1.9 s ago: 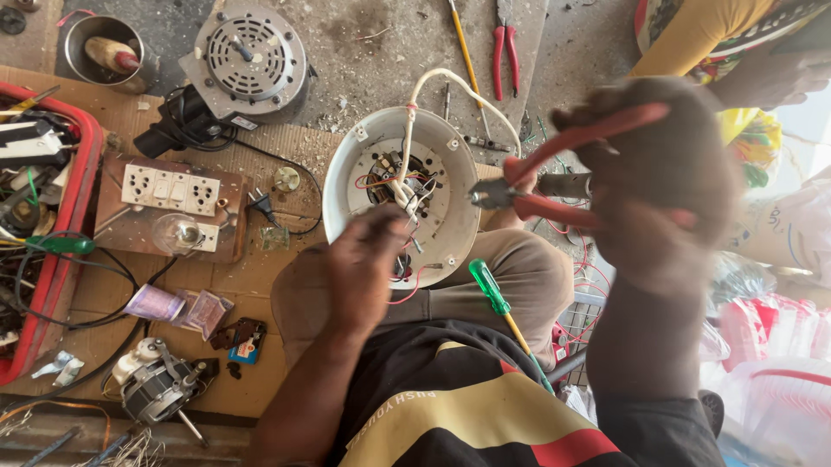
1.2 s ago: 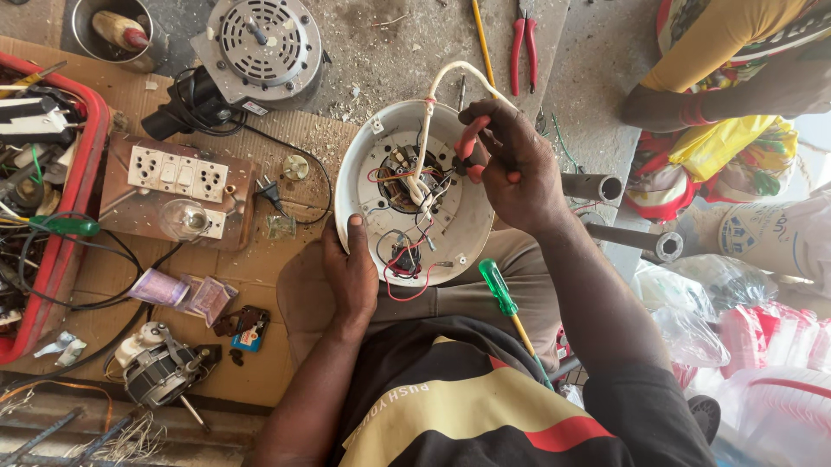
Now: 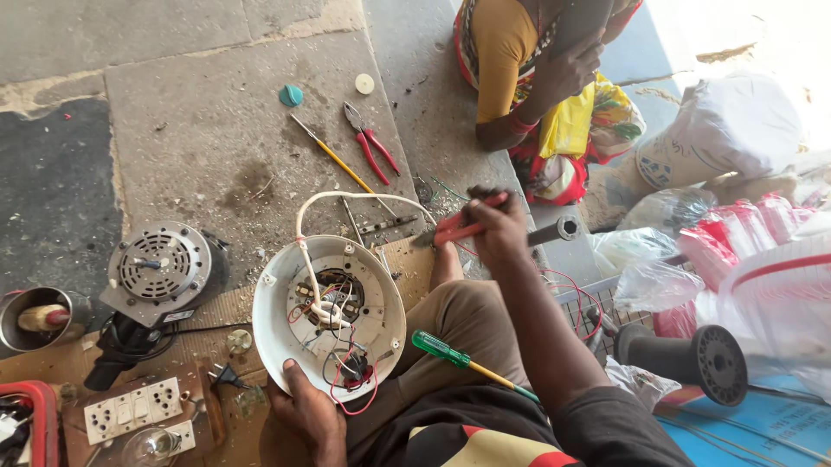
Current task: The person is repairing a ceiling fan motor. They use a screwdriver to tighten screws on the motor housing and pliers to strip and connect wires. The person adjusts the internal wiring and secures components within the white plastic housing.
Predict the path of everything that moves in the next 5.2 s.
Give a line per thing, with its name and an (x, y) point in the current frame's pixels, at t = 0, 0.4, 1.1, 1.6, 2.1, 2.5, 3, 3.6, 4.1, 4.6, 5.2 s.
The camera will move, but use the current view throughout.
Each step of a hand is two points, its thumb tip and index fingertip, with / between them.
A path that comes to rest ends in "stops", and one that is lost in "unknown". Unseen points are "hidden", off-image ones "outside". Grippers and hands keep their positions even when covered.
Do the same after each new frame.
orange-red handled cutting pliers: (452, 227) (423, 268) (416, 271) stops
green-handled screwdriver: (467, 362) (467, 362) (449, 346) (450, 247) (318, 292) (314, 297) (318, 296) (349, 271) (374, 256) (363, 256) (356, 250)
white round motor housing with wires: (328, 319) (324, 319) (314, 320) (304, 322) stops
left hand: (287, 365)/(285, 355) (311, 360)/(284, 354) (275, 361)/(255, 351) (402, 309)/(397, 264) (380, 273)/(374, 253) (381, 271)/(379, 256) (384, 271)/(381, 254) (381, 264)/(383, 253) (391, 264)/(382, 244) (391, 267)/(370, 247) (384, 256)/(380, 238)
right hand: (469, 197)/(487, 180) (452, 248)/(454, 239) (446, 366)/(435, 340) (494, 230)/(475, 174) (378, 252)/(365, 230) (371, 254)/(358, 248) (377, 254)/(357, 254) (375, 282)/(363, 242) (379, 262)/(371, 242) (369, 259)/(372, 236) (382, 258)/(372, 227)

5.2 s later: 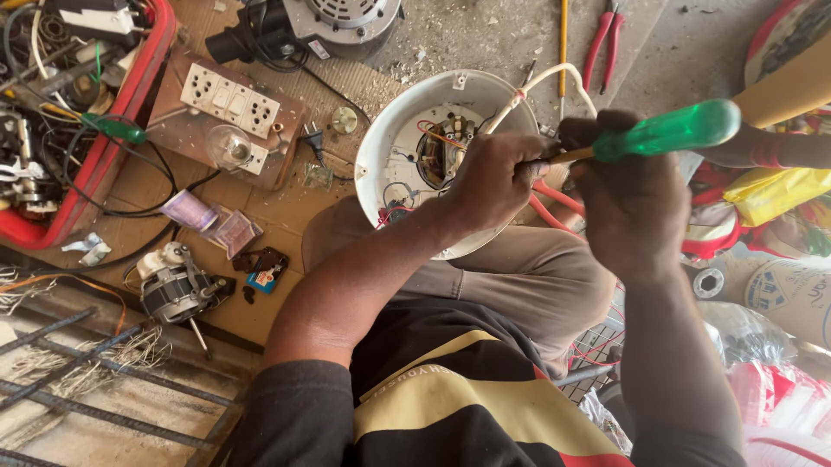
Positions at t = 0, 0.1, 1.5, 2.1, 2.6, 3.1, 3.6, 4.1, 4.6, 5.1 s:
green-handled screwdriver: (608, 148) (604, 148) (597, 147) (575, 160) (602, 153) (573, 158) (589, 153) (588, 153) (577, 153) (570, 157)
left hand: (546, 166)/(560, 146) (548, 168)/(557, 144) (528, 177)/(534, 152) (520, 183)/(524, 164) (522, 179)/(525, 163) (519, 181)/(518, 165) (513, 183)/(518, 165) stops
right hand: (572, 171)/(596, 133) (576, 164)/(598, 132) (608, 130)/(679, 68) (578, 155)/(634, 95) (612, 123)/(681, 70) (579, 171)/(615, 113) (589, 134)/(636, 92) (602, 128)/(669, 78) (587, 151)/(615, 107) (571, 159)/(599, 113)

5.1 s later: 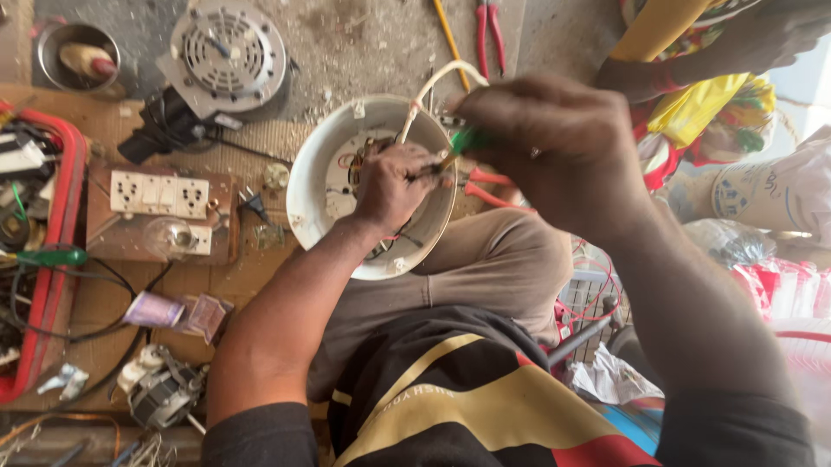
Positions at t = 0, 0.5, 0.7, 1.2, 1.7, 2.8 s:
green-handled screwdriver: (460, 145) (460, 155) (457, 154) (462, 147) (466, 151) (482, 127)
right hand: (465, 146)/(463, 101) (476, 165)/(462, 126) (465, 164)/(462, 125) (450, 137)/(468, 94) (471, 129)/(466, 122) (468, 102)/(464, 111)

